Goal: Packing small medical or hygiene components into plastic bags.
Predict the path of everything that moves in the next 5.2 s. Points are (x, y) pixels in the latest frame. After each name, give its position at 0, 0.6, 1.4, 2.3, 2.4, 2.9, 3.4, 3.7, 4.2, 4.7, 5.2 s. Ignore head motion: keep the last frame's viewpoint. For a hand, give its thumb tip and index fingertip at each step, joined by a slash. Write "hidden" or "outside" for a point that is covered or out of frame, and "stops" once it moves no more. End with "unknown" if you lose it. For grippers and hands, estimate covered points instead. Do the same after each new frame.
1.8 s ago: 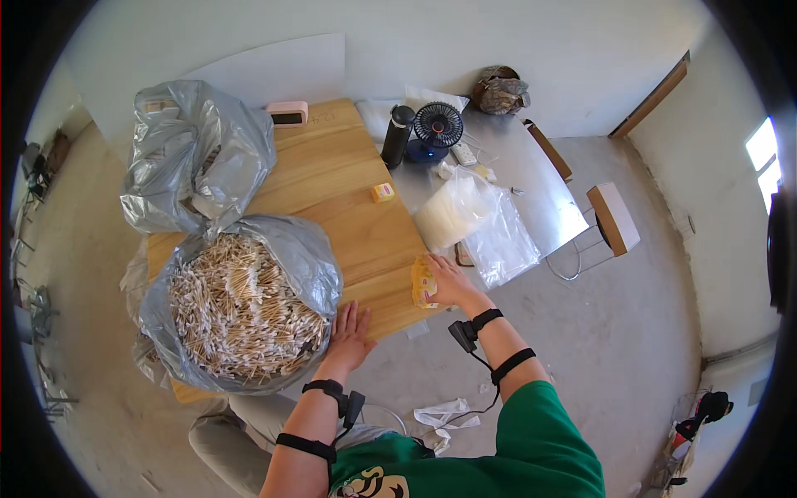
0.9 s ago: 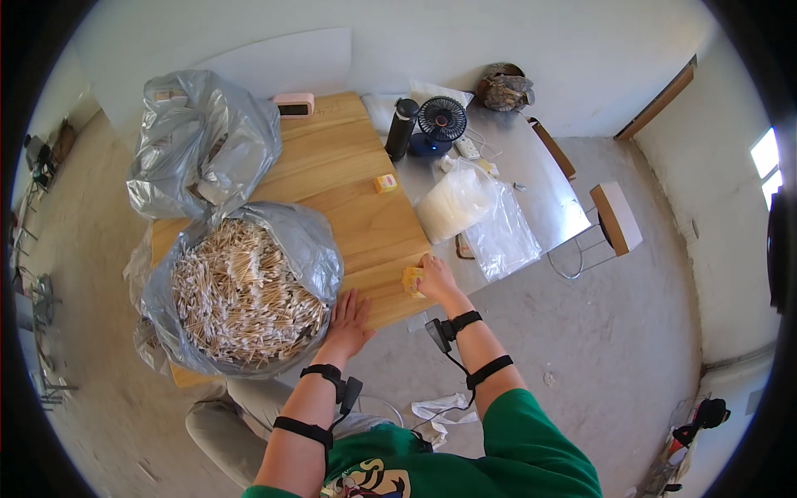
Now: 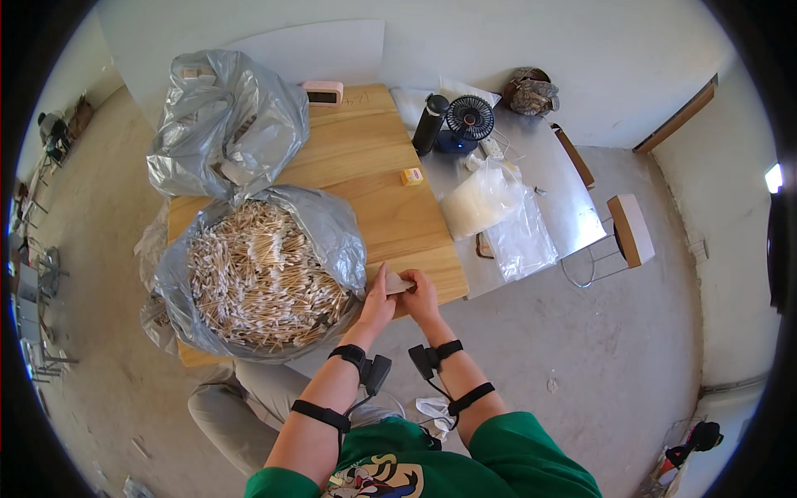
stack of yellow labels: (397, 284) (396, 277) (398, 275) (420, 245) (422, 219) (422, 171) (414, 175) stops
left hand: (394, 293)/(384, 262) (389, 290)/(389, 261) (396, 284)/(395, 263) (389, 306)/(382, 280) (395, 308)/(387, 280) (398, 311)/(390, 284) (399, 312)/(389, 284) (399, 312)/(389, 286) (399, 310)/(390, 283) (392, 309)/(385, 286) (248, 313)/(245, 299)
right hand: (405, 288)/(405, 276) (397, 284)/(404, 260) (399, 281)/(401, 268) (416, 246)/(415, 239) (425, 221)/(426, 214) (424, 170)/(432, 165) (419, 174)/(426, 167) (419, 177)/(423, 174) (422, 217)/(421, 214) (409, 266)/(412, 255) (401, 238)/(407, 238)

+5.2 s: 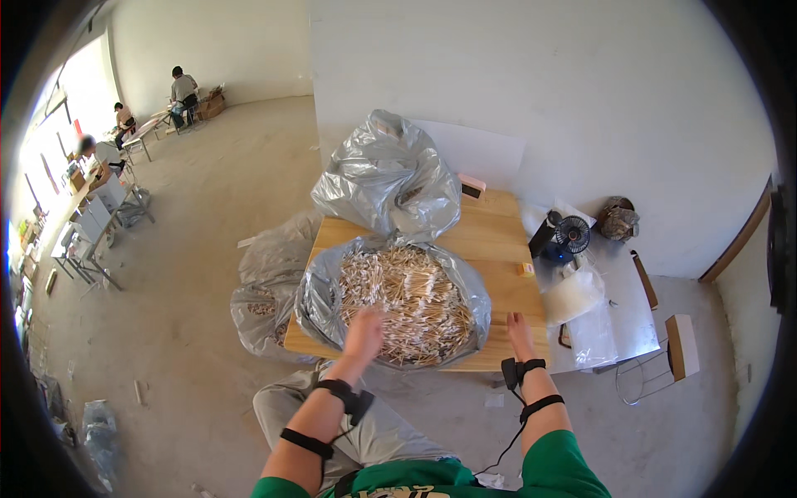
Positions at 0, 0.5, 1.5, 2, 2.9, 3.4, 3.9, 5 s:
large grey bag of loose cotton swabs: (396, 303) (399, 305) (423, 229) (414, 245) (422, 281) (410, 316) (412, 268) (414, 270)
left hand: (381, 325)/(384, 313) (338, 287)/(310, 271) (267, 152)/(274, 145) (265, 184)/(274, 180) (367, 296)/(370, 280) (349, 323)/(349, 306) (360, 251)/(365, 233) (395, 299)/(392, 274)
right hand: (509, 313)/(512, 316) (483, 288)/(488, 287) (569, 195)/(568, 195) (558, 209)/(557, 217) (485, 300)/(484, 288) (481, 316)/(486, 308) (464, 254)/(466, 243) (440, 268)/(441, 263)

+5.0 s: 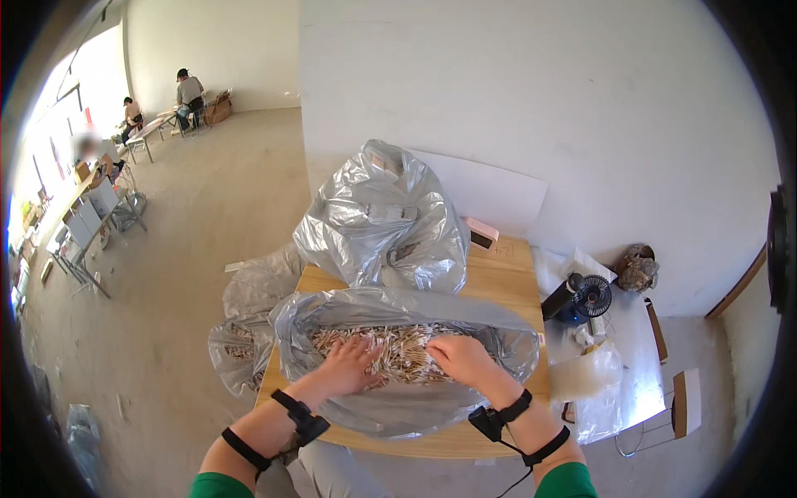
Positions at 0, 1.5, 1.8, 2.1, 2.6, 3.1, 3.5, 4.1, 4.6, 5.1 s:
large grey bag of loose cotton swabs: (401, 359) (400, 398) stops
clear zip bag for swab packets: hidden (414, 286) (408, 287) (460, 246) (493, 345) (426, 362) (391, 371) (384, 364) stops
left hand: (380, 376)/(379, 345) (400, 396)/(393, 361) (399, 396)/(393, 361) (403, 394)/(396, 359) (395, 397)/(389, 361) (376, 371)/(375, 374) (380, 368)/(381, 379) (390, 366)/(386, 378) (394, 368)/(390, 379) (395, 368)/(394, 376)
right hand: (435, 351)/(437, 343) (433, 307)/(431, 287) (411, 298)/(410, 270) (458, 254)/(479, 238) (527, 358)/(506, 345) (466, 370)/(443, 357) (425, 386)/(430, 386) (397, 379)/(396, 366) (402, 378)/(405, 367) (390, 367)/(401, 361)

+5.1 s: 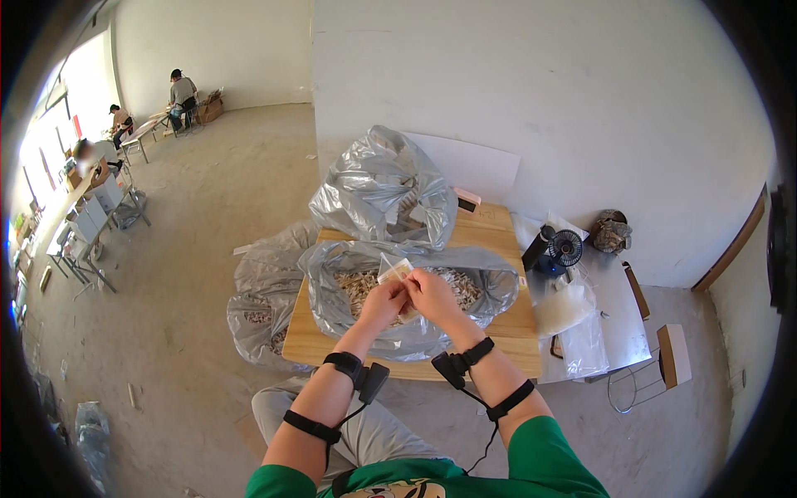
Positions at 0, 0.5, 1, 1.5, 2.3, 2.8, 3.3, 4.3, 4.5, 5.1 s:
clear zip bag for swab packets: (398, 284) (414, 276) (399, 276) (420, 266) (411, 276) (414, 280) (417, 264) (421, 219) (435, 216) (471, 243)
left hand: (407, 289)/(406, 298) (379, 271)/(379, 277) (385, 258)/(377, 266) (375, 243)/(398, 247) (390, 239)/(385, 231) (411, 239)/(411, 238) (385, 199)/(381, 199) (383, 158)/(383, 162) (397, 155)/(399, 161) (432, 178)/(434, 185)
right hand: (404, 285)/(412, 281) (446, 241)/(451, 244) (416, 246)/(420, 247) (459, 273)/(438, 278) (425, 272)/(435, 246) (439, 284)/(447, 275) (461, 232)/(470, 234) (481, 169)/(489, 178) (490, 171)/(495, 180) (519, 193)/(524, 198)

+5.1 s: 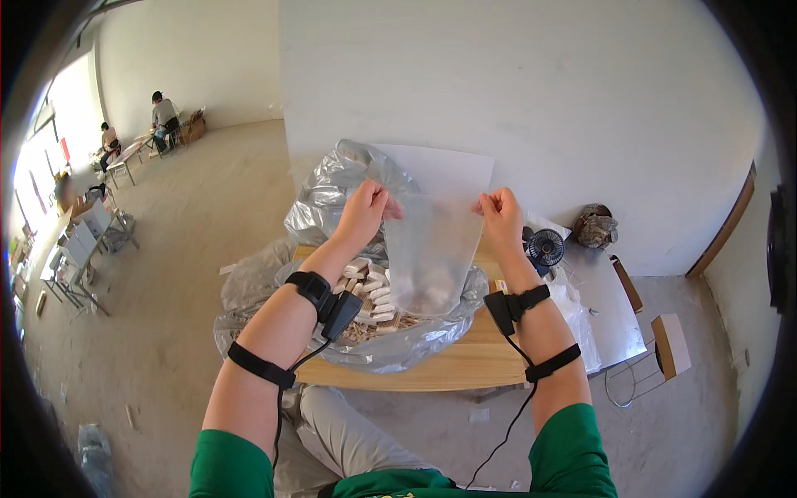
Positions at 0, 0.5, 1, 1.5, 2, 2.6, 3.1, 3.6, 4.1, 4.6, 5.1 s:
clear zip bag for swab packets: (431, 253) (414, 286) (445, 311) (462, 345) (482, 389) (579, 372) (583, 338) (564, 342) stops
left hand: (385, 191)/(388, 198) (416, 227)/(410, 226) (373, 303)/(373, 307) (397, 356)/(398, 357) (429, 372)/(426, 375) (455, 391)/(450, 362) (457, 395)/(446, 363) (453, 396)/(444, 363) (457, 397)/(449, 367) (471, 394)/(467, 364) (446, 364)/(443, 357)
right hand: (478, 196)/(485, 202) (434, 232)/(437, 224) (517, 252)/(520, 257) (545, 330)/(547, 335) (529, 411)/(522, 413) (610, 378)/(605, 376) (603, 348)/(599, 344) (570, 364)/(580, 368) (541, 360)/(553, 352) (551, 358)/(564, 350) (465, 356)/(478, 344)

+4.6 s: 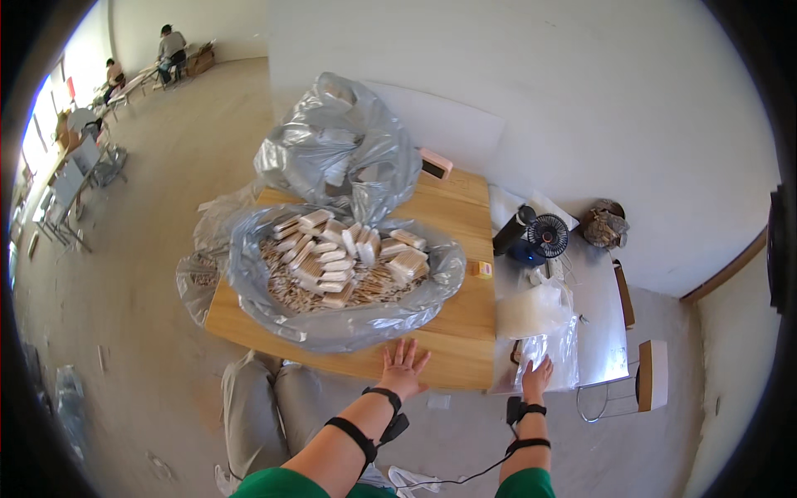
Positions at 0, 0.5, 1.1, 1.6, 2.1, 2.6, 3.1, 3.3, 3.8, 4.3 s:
large grey bag of loose cotton swabs: (344, 274) (344, 274) (339, 273) (341, 273) (333, 275) (332, 280) (327, 287) (330, 286) (329, 284) (323, 287)
small packet of cotton swabs: (337, 295) (337, 295) (337, 295) (337, 295) (337, 295) (337, 295) (337, 295) (344, 300) (374, 299) (337, 315)
left hand: (428, 388)/(429, 353) (399, 355)/(400, 343) (314, 315)/(305, 279) (321, 317)/(312, 280) unknown
right hand: (526, 363)/(543, 356) (429, 342)/(448, 331) (364, 312)/(380, 286) (365, 324)/(378, 293) (356, 325)/(369, 293) (386, 346)/(385, 339) (337, 316)/(336, 309) (351, 304)/(353, 302) (388, 311)/(393, 309) (353, 317)/(352, 313)

